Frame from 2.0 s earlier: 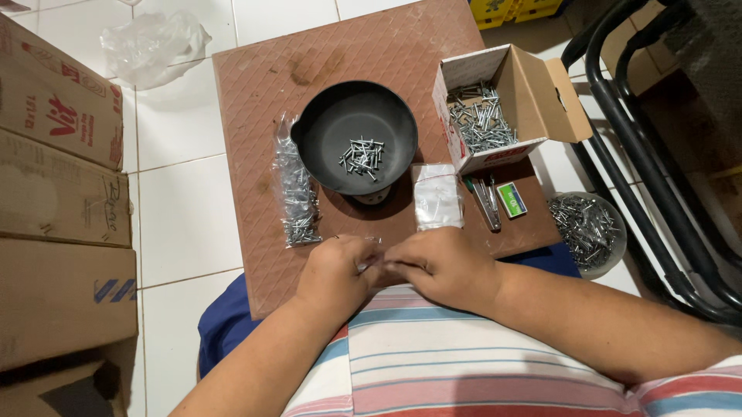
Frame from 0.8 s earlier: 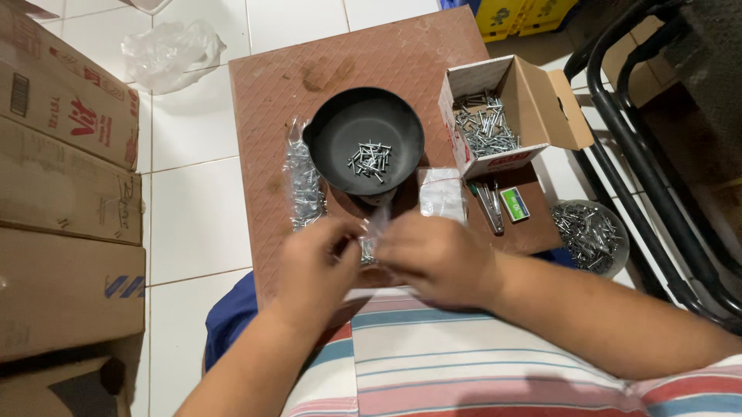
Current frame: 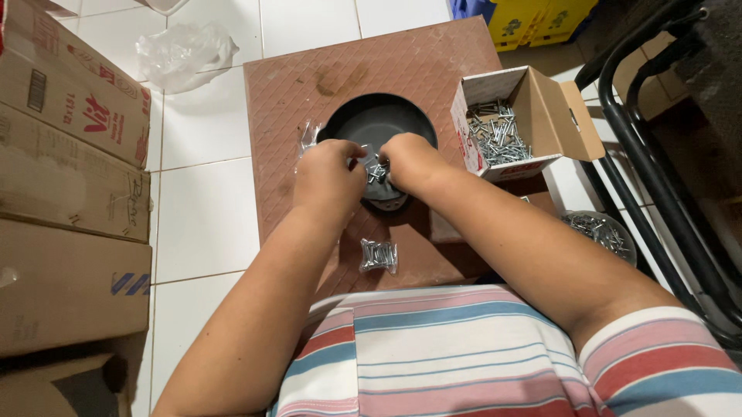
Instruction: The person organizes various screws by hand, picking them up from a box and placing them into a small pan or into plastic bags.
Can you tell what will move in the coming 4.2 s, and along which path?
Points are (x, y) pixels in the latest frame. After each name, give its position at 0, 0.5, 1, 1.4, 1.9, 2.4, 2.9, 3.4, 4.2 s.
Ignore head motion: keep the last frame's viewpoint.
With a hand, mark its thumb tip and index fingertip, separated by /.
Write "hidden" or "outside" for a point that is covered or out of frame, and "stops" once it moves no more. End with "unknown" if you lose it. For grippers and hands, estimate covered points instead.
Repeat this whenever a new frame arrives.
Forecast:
small clear plastic bag: (366, 162) (376, 171) (379, 172) (385, 176) (387, 175) (387, 177) (387, 176) (364, 171) (367, 170)
left hand: (353, 163)/(364, 154) (364, 173)/(373, 164) (369, 177)/(377, 168) (371, 169)/(374, 159) (376, 169)/(381, 159) (376, 171)/(383, 161) (373, 174)/(381, 160) (350, 172)/(361, 160) (356, 167)/(359, 151)
right hand: (388, 171)/(382, 162) (404, 168)/(391, 163) (401, 161)/(394, 152) (386, 159)/(380, 155) (404, 173)/(390, 175) (394, 169)/(383, 170) (392, 162)/(382, 162) (407, 145)/(397, 140) (385, 162)/(372, 165)

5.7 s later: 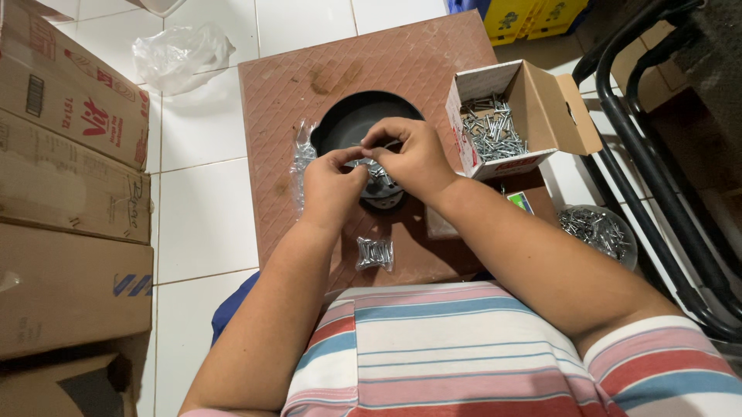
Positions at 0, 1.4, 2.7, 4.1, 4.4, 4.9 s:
small clear plastic bag: (368, 170) (357, 164) (363, 165) (347, 160) (350, 161) (354, 166)
left hand: (360, 166)/(362, 150) (345, 169)/(349, 147) (350, 167)/(354, 146) (335, 163)/(337, 139) (336, 165)/(339, 140) (344, 166)/(346, 143)
right hand: (368, 148)/(361, 145) (389, 170)/(382, 163) (373, 153)/(359, 153) (384, 173)/(377, 174) (383, 169)/(374, 175) (377, 148)/(371, 140)

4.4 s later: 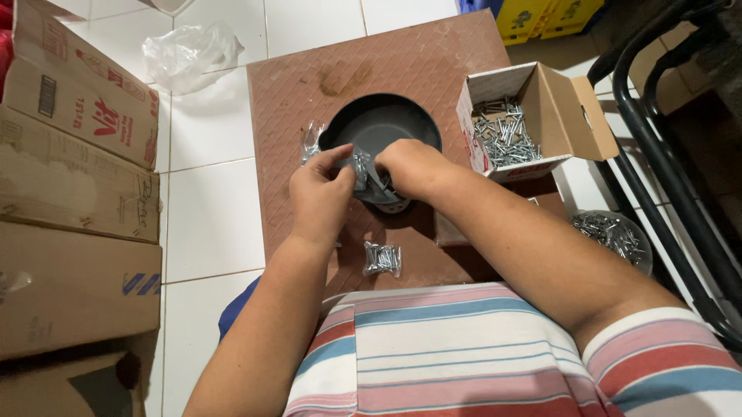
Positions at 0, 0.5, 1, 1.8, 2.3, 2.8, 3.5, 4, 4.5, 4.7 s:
small pile of silver screws: (385, 180) (400, 179) (400, 179) (388, 176) (387, 179) (393, 181) (393, 181) (393, 177) (394, 178) (402, 179)
right hand: (393, 175)/(385, 180) (388, 153)/(382, 144) (367, 153)/(357, 142) (396, 178)/(377, 158) (391, 180)/(385, 173) (387, 163)/(381, 156) (361, 160)/(352, 146) (405, 183)/(404, 170) (403, 172)/(394, 172) (385, 155)/(380, 146)

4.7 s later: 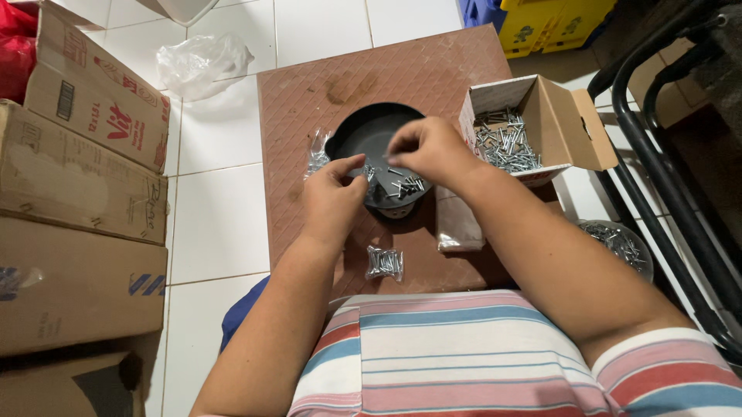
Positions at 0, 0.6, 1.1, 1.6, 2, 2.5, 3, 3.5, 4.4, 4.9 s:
small pile of silver screws: (406, 185) (400, 185) (394, 184) (388, 191) (388, 191) (388, 191) (388, 191) (391, 189) (400, 184) (401, 185)
right hand: (389, 162)/(384, 154) (366, 166)/(358, 161) (409, 194)/(404, 173) (405, 177)/(397, 173) (368, 161)/(360, 152) (373, 161)/(356, 160) (389, 174)/(375, 173) (392, 195)/(393, 173) (397, 176)/(396, 169) (375, 165)/(367, 150)

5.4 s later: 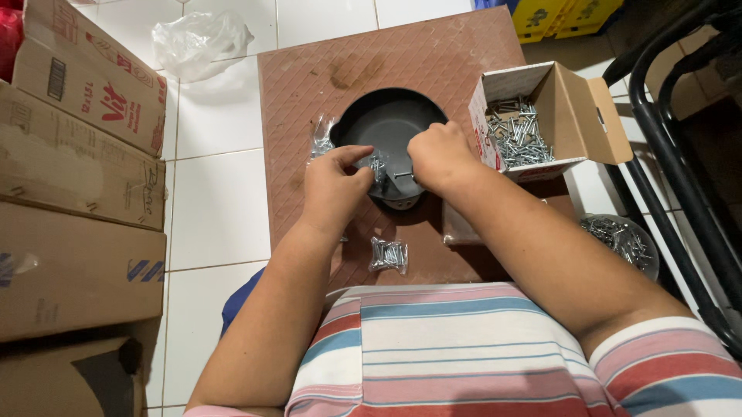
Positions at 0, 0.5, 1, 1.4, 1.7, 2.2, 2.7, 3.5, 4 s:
small clear plastic bag: (377, 168) (376, 169) (376, 168) (378, 167) (380, 168) (382, 160) (333, 216) (334, 240) (327, 239)
small pile of silver screws: (408, 175) (404, 165) (398, 154) (375, 136) (382, 156) hidden hidden hidden hidden
left hand: (362, 172)/(370, 146) (361, 172)/(369, 148) (361, 171)/(368, 146) (365, 169)/(371, 147) (369, 164)/(375, 142) (402, 174)/(373, 119) (357, 225)/(350, 205) (322, 230)/(316, 225) (319, 228)/(312, 230)
right hand: (426, 160)/(428, 168) (422, 152)/(427, 162) (406, 152)/(408, 149) (375, 149)/(366, 134) (388, 155)/(373, 145) (398, 153)/(398, 158) (378, 190)/(385, 180) (429, 176)/(433, 169) (439, 173)/(442, 167)

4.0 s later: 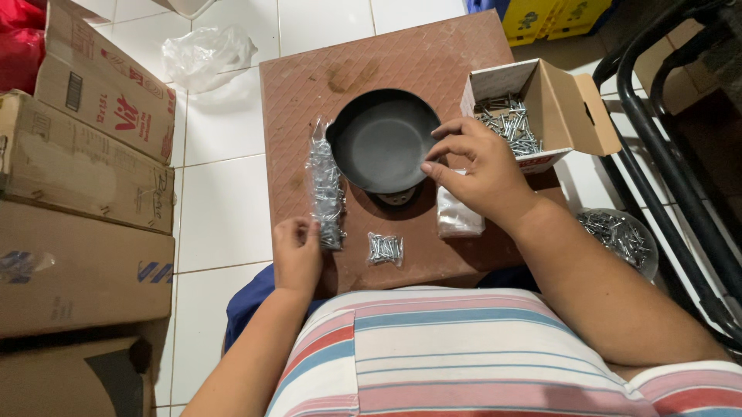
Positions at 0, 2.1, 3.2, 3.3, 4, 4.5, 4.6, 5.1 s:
handful of silver screws: hidden (492, 135) (493, 127) (492, 123) (459, 82) (380, 148) (377, 150) (372, 157)
left hand: (317, 225)/(310, 227) (260, 371)/(263, 367) (268, 370)/(266, 360) (270, 369)/(266, 361) (274, 368)/(271, 357) stops
right hand: (424, 165)/(428, 159) (496, 146)/(495, 139) (496, 140)/(492, 130) (496, 133)/(491, 124) (455, 99)/(450, 88) (381, 150)/(376, 144) (380, 156)/(373, 150) (388, 154)/(367, 153)

